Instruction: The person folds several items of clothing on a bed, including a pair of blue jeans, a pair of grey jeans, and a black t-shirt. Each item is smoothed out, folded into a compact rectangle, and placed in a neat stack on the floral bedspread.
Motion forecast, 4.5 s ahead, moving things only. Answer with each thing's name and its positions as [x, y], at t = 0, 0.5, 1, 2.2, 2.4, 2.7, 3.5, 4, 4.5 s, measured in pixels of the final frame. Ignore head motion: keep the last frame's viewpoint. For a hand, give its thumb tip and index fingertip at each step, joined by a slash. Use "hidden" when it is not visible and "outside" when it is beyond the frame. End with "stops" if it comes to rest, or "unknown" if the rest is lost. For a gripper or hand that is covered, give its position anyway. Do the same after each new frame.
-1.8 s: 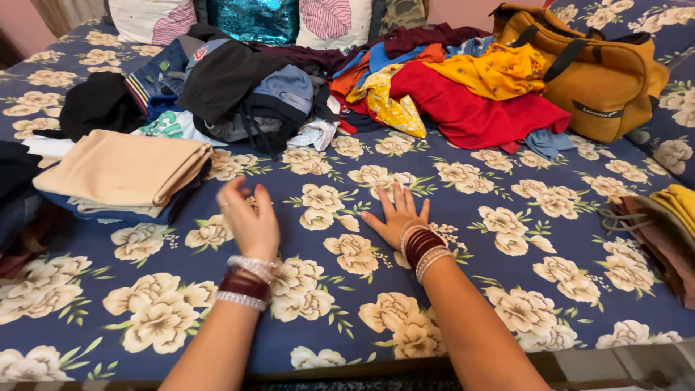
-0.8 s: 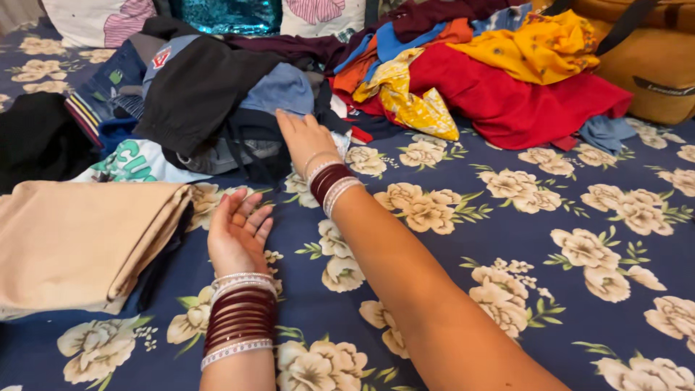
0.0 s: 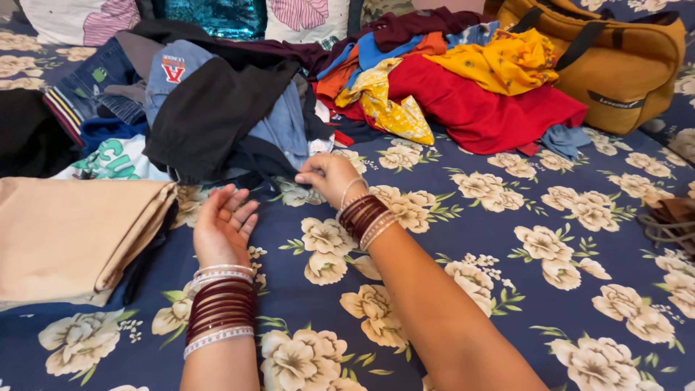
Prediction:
blue jeans with red A patch: [277, 130] [345, 218] [370, 240] [488, 313] [517, 308] [504, 195] [374, 266] [383, 183] [364, 251]
left hand: [212, 194]/[230, 189] [317, 231]/[293, 228] [342, 290]/[315, 257] outside/[528, 324] outside/[555, 349] [398, 202]/[368, 128] [260, 290]/[220, 269] [225, 198]/[187, 201] [246, 295]/[175, 275]
right hand: [298, 180]/[304, 174] [389, 301]/[388, 293] [444, 294]/[442, 298] [510, 277]/[458, 259] [545, 259]/[504, 240] [651, 197]/outside [520, 272]/[494, 225] [587, 175]/[614, 164] [523, 247]/[512, 227]

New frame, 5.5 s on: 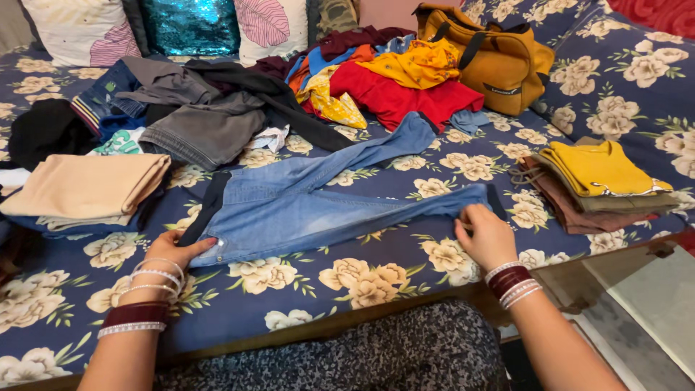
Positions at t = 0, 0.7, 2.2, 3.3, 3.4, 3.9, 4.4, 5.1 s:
blue jeans with red A patch: [315, 204] [320, 215] [326, 225] [334, 227] [334, 227] [334, 227] [322, 221] [325, 221]
black trousers: [277, 100] [277, 100] [277, 100] [277, 100] [277, 100] [277, 100] [277, 100] [276, 73]
left hand: [215, 242]/[195, 241] [215, 247]/[194, 244] [223, 270]/[196, 273] [321, 249]/[298, 224] [321, 249]/[299, 224] [286, 207]/[275, 198] [256, 184]/[243, 171] [245, 186]/[239, 172]
right hand: [458, 224]/[465, 220] [485, 245]/[486, 230] [518, 201]/[532, 206] [446, 238]/[452, 212] [471, 233]/[479, 209] [456, 213]/[463, 199] [364, 141]/[367, 141] [353, 109]/[349, 95]

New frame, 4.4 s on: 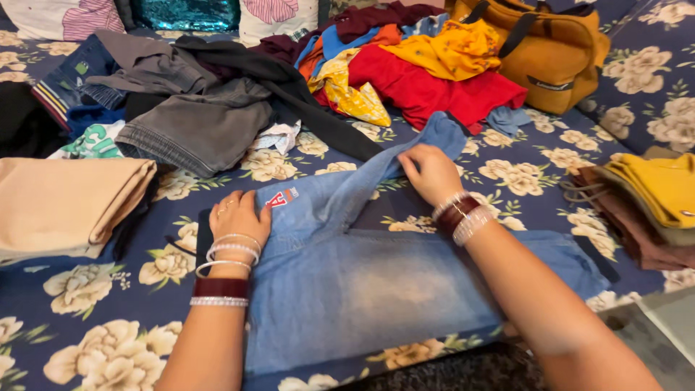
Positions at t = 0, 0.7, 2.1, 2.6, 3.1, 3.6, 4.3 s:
blue jeans with red A patch: [347, 255] [348, 250] [363, 249] [361, 248] [362, 243] [360, 247] [370, 249]
black trousers: [288, 89] [308, 80] [310, 90] stops
left hand: [267, 207]/[251, 190] [253, 207]/[246, 189] [247, 211]/[241, 196] [240, 202]/[232, 200] [239, 200]/[232, 198] [235, 199]/[230, 197] [317, 249]/[292, 195]
right hand: [401, 159]/[403, 158] [379, 114]/[375, 97] [521, 165]/[523, 150] [508, 152]/[523, 149] [499, 148]/[508, 156] [511, 152]/[517, 159] [417, 190]/[421, 168]

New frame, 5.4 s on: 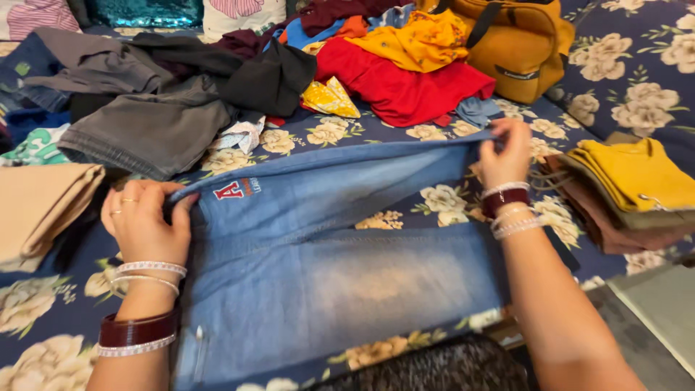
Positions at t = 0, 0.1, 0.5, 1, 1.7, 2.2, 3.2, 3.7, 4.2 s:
blue jeans with red A patch: [331, 244] [337, 265] [358, 290] [368, 286] [368, 296] [366, 288] [339, 337] [286, 297] [281, 295]
left hand: [192, 197]/[181, 199] [177, 224]/[174, 221] [199, 358]/[206, 340] [185, 360]/[213, 327] [216, 367]/[229, 338] [378, 293]/[348, 250] [403, 274]/[384, 235] [370, 308]/[388, 292] [414, 384]/[395, 338]
right hand: [489, 136]/[494, 132] [520, 159]/[530, 159] [541, 265]/[549, 261] [574, 246]/[602, 236] [603, 259]/[609, 250] [449, 284]/[446, 248] [520, 156]/[498, 141] [165, 358]/[207, 268] [335, 284]/[349, 238]

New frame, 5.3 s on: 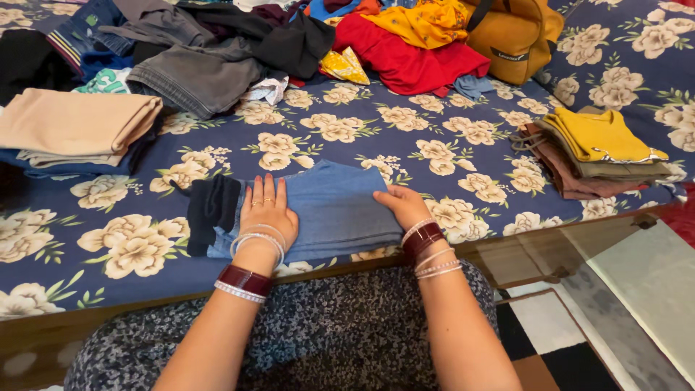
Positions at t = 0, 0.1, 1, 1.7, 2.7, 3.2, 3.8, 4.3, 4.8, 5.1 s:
blue jeans with red A patch: [309, 212] [311, 212] [350, 196] [341, 194] [340, 224] [336, 217] [338, 212] [250, 150] [41, 120] [50, 128]
left hand: [289, 208]/[280, 178] [292, 210]/[282, 179] [356, 218]/[372, 209] [294, 215]/[303, 209] [324, 201]/[319, 179] [325, 201]/[285, 198] [337, 212]/[320, 201] [239, 149]/[227, 142] [35, 120]/[24, 136] [30, 139]/[21, 150]
right hand: [377, 193]/[375, 190] [382, 190]/[376, 189] [333, 172]/[338, 159] [310, 183]/[300, 174] [342, 201]/[368, 178] [367, 233]/[389, 200] [374, 231]/[390, 199] [342, 197]/[349, 175] [319, 191]/[340, 165] [319, 189]/[339, 163]

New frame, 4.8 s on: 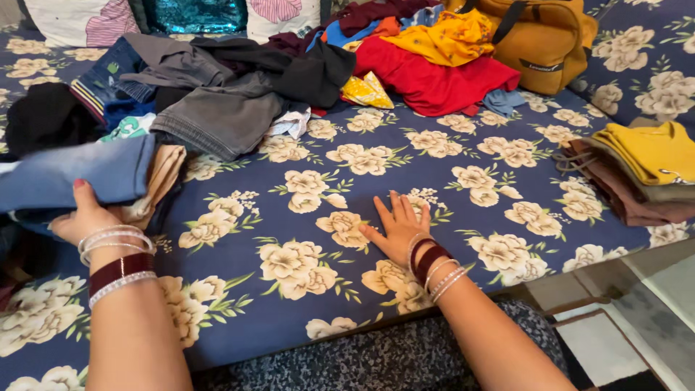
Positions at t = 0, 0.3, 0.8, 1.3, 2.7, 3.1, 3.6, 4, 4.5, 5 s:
blue jeans with red A patch: [78, 174] [87, 178] [118, 173] stops
grey jeans: [217, 117] [217, 117] [217, 117] [217, 117] [333, 172] [351, 193] [365, 213] [397, 246] [381, 277] [357, 178]
left hand: [74, 177]/[63, 192] [69, 194]/[60, 205] [235, 192]/[193, 172] [264, 169]/[263, 153] [372, 217]/[368, 178] [321, 185]/[285, 166] [346, 209]/[354, 197] [423, 270]/[398, 222] [388, 305]/[381, 253] [307, 140]/[311, 126]
right hand: [361, 229]/[379, 197] [361, 227]/[378, 196] [352, 206]/[367, 175] [351, 200]/[362, 170] [375, 172]/[368, 156] [409, 167]/[396, 168] [409, 236]/[404, 227] [436, 320]/[435, 313] [377, 233]/[391, 194] [492, 118]/[507, 91]

